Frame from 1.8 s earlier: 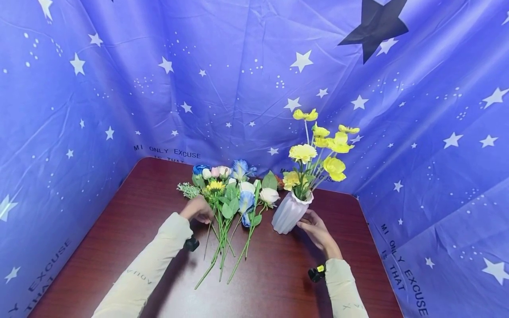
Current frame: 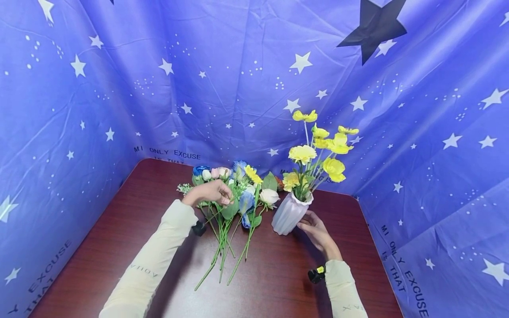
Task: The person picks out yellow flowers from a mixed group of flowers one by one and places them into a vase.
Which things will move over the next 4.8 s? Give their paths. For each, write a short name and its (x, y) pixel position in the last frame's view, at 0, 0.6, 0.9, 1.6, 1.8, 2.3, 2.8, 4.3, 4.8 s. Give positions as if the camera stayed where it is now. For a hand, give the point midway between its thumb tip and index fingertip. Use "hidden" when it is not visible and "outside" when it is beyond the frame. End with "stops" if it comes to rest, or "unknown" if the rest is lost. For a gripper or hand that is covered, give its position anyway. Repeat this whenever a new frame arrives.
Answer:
yellow sunflower stem: (242, 184) (248, 173) (251, 170) (259, 161) (265, 157) (285, 154) (296, 144) (301, 154) (301, 161)
left hand: (235, 205) (242, 196) (245, 194) (255, 185) (260, 182) (280, 179) (299, 171) (309, 175) (308, 178)

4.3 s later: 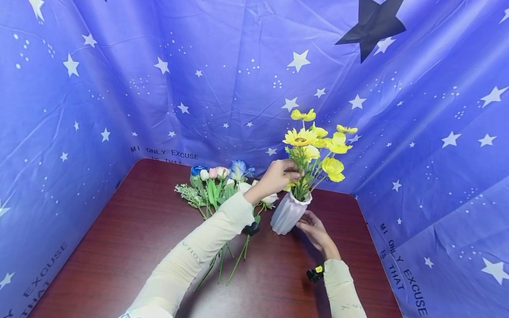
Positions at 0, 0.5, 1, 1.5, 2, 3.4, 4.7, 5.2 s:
yellow sunflower stem: (300, 154) (299, 160) (293, 162) (302, 163) (304, 165) (301, 159) (303, 169) (304, 169)
left hand: (308, 175) (307, 178) (302, 179) (305, 180) (306, 183) (308, 177) (303, 187) (304, 186)

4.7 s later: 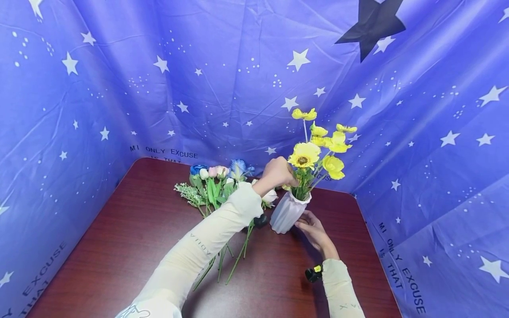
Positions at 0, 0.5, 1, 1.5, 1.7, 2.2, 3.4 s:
yellow sunflower stem: (303, 168) (303, 168) (300, 169) (296, 175) (294, 177) stops
left hand: (302, 186) (303, 185) (303, 183) (295, 183) (293, 185) (290, 191) (245, 155)
right hand: (303, 219) (304, 219) (303, 220) (302, 221) (303, 221) (304, 220) (343, 183)

